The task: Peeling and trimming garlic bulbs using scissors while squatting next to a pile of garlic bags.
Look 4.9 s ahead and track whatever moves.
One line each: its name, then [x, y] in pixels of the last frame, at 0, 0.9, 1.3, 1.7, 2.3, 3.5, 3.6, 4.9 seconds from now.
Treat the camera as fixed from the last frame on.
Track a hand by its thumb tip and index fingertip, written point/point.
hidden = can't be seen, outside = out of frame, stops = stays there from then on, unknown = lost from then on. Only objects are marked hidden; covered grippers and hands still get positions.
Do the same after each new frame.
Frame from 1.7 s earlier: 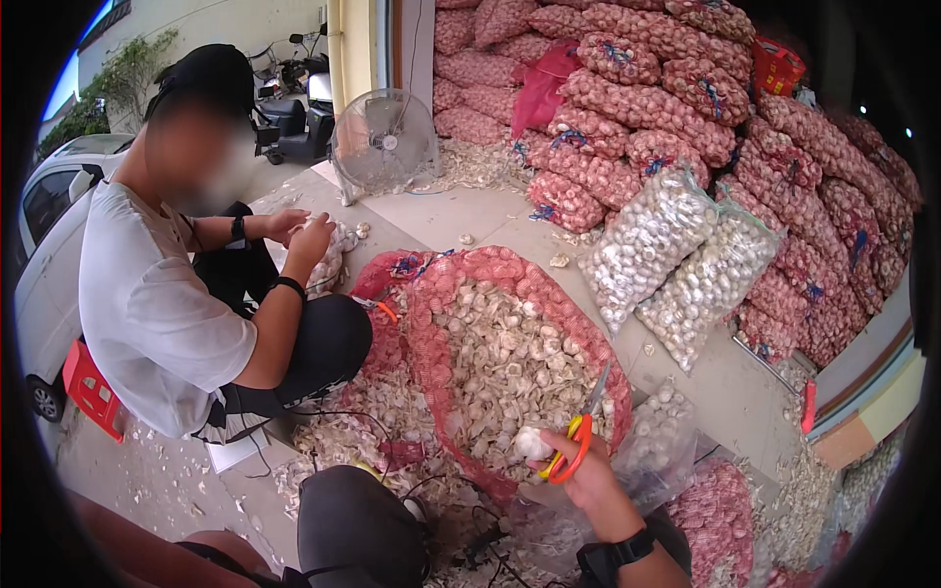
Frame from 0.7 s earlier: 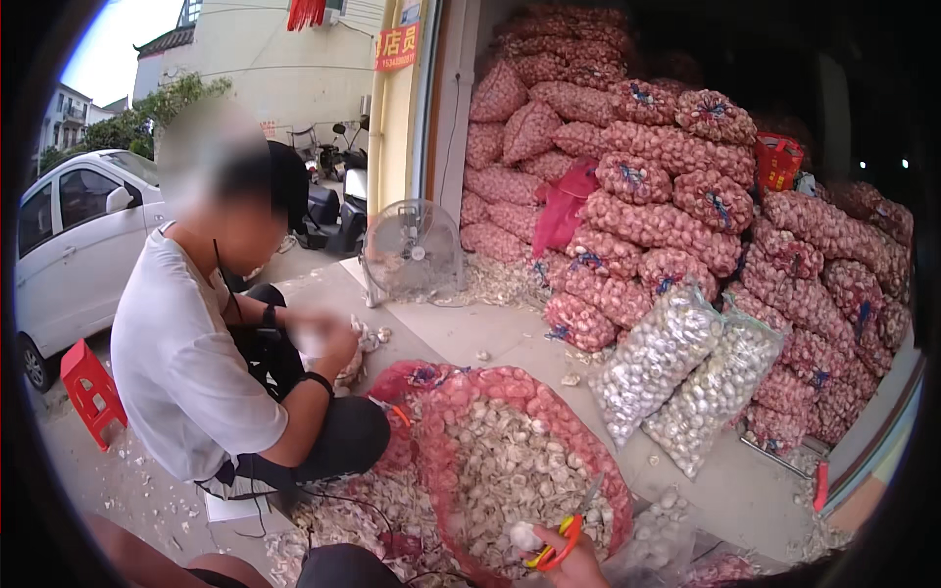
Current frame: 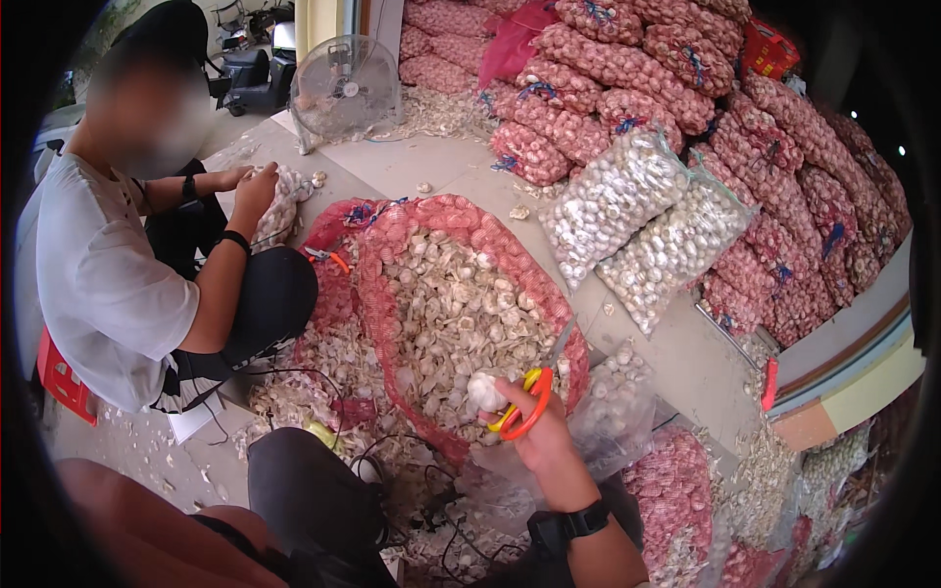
white garlic bulb: [487, 391] [479, 358] [469, 335] [517, 379] [543, 393] [533, 396] [531, 395] [501, 385]
scissors with orange and yellow handles: [543, 376] [541, 370] [540, 385] [576, 385] [612, 385] [599, 380] [599, 379] [580, 361]
left hand: [253, 524]/[63, 363] [474, 367]/[476, 347] [463, 342]/[461, 321] [520, 382]/[515, 365] [550, 398]/[542, 376] [543, 399]/[537, 383] [543, 399]/[535, 384] [503, 381]/[505, 373]
right hand: [500, 386]/[505, 390] [505, 386]/[514, 380] [499, 411]/[521, 393] [538, 409]/[565, 392] [574, 405]/[593, 394] [569, 405]/[595, 388] [571, 404]/[596, 387] [544, 380]/[560, 372]

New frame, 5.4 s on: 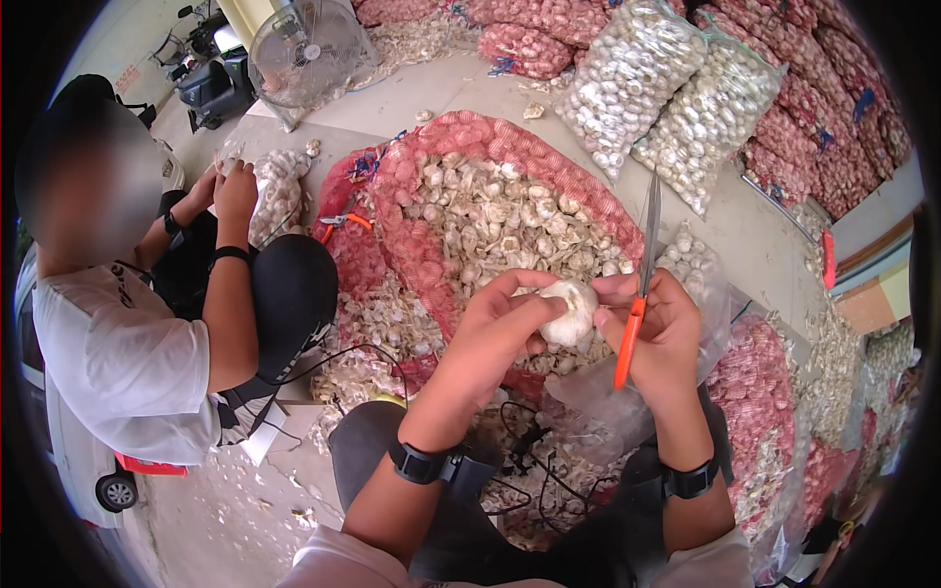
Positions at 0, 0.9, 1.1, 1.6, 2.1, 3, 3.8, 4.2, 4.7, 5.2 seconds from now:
white garlic bulb: [569, 313] [569, 323] [566, 294] [497, 234] [501, 231] [541, 248] [616, 308] [601, 301] [598, 318] [627, 327]
scissors with orange and yellow handles: [643, 291] [629, 324] [644, 301] [625, 304] [620, 309] [640, 320] [676, 289] [665, 282] [662, 292] [685, 302]
left hand: [557, 299]/[560, 283] [571, 321]/[575, 290] [563, 299]/[557, 263] [503, 243]/[469, 206] [509, 247]/[445, 191] [551, 266]/[474, 195] [602, 311]/[577, 241] [523, 278]/[524, 235] [523, 284]/[522, 240] [584, 291]/[581, 253]
right hand: [597, 313]/[618, 288] [596, 348]/[616, 309] [603, 342]/[633, 302] [582, 355]/[642, 293] [575, 361]/[636, 302] [600, 368]/[659, 319] [627, 319]/[640, 313] [613, 314]/[630, 300] [608, 330]/[625, 313] [633, 341]/[643, 334]

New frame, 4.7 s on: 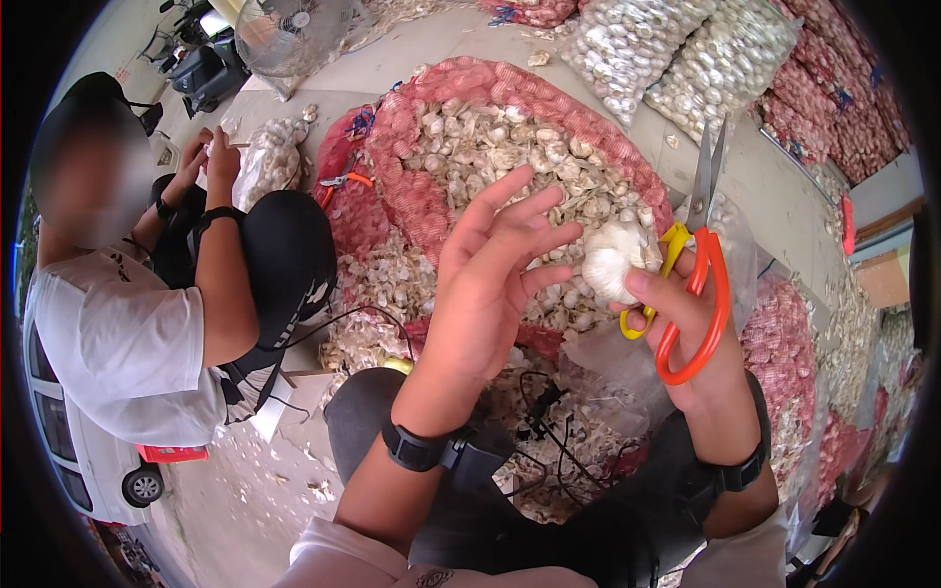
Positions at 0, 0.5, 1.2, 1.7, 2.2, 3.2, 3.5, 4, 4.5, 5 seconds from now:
white garlic bulb: [620, 263] [655, 275] [608, 277] [620, 272] [570, 252] [556, 216] [562, 215] [549, 219] [545, 227] [578, 235]
scissors with orange and yellow handles: [695, 232] [720, 247] [674, 240] [695, 243] [665, 233] [649, 285] [655, 285] [635, 273] [622, 280] [646, 287]
left hand: [529, 221]/[527, 174] [604, 230]/[597, 189] [541, 243]/[542, 199] [614, 279]/[620, 234] [560, 249]/[561, 213] [558, 220]/[539, 185] [562, 217]/[546, 186] [555, 225]/[532, 187] [550, 234]/[530, 192] [575, 253]/[565, 207]
right hand: [634, 277]/[652, 258] [663, 291]/[673, 284] [613, 290]/[625, 274] [639, 287]/[648, 278] [627, 260]/[626, 273] [603, 337]/[675, 279] [608, 337]/[680, 282] [594, 327]/[666, 272] [587, 320]/[634, 284] [618, 325]/[651, 313]

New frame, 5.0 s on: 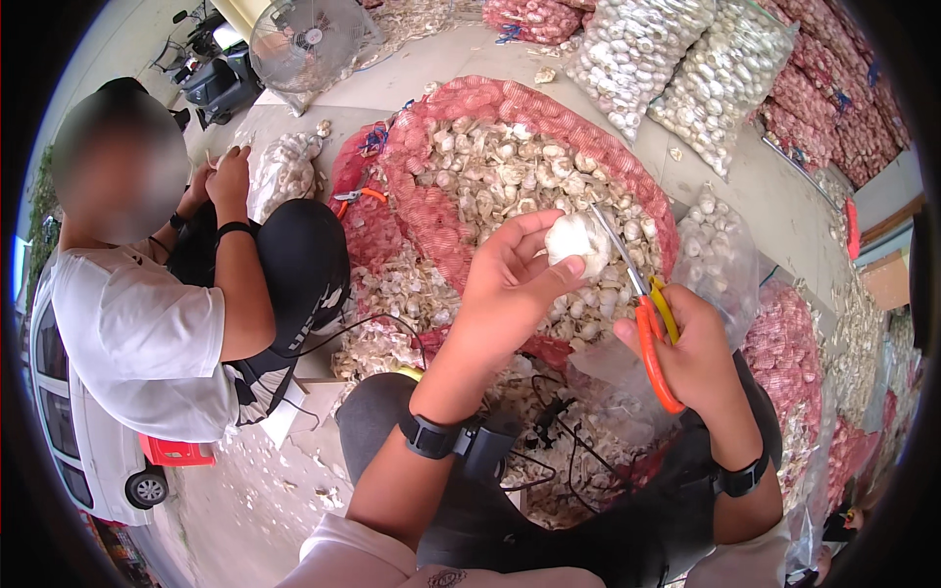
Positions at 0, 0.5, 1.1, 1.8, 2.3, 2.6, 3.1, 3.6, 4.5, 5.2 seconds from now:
white garlic bulb: [578, 245] [588, 265] [595, 282] [615, 285] [590, 285] [581, 266] [597, 281] [585, 290] [594, 312] [609, 326]
scissors with orange and yellow handles: [643, 293] [680, 243] [697, 230] [707, 248] [666, 241] [665, 224] [671, 253] [660, 274] [666, 296] [694, 305]
left hand: [575, 261]/[566, 219] [584, 276]/[578, 234] [590, 299]/[589, 249] [613, 302]/[609, 253] [595, 308]/[592, 254] [578, 283]/[571, 232] [605, 305]/[595, 247] [591, 312]/[580, 251] [598, 330]/[594, 274] [612, 349]/[614, 290]
right hand: [616, 328]/[649, 317] [626, 267]/[648, 261] [638, 265]/[654, 252] [659, 279]/[679, 266] [629, 275]/[644, 262] [617, 252]/[629, 250] [625, 280]/[642, 266] [626, 281]/[641, 270] [638, 296]/[653, 283] [646, 312]/[669, 294]

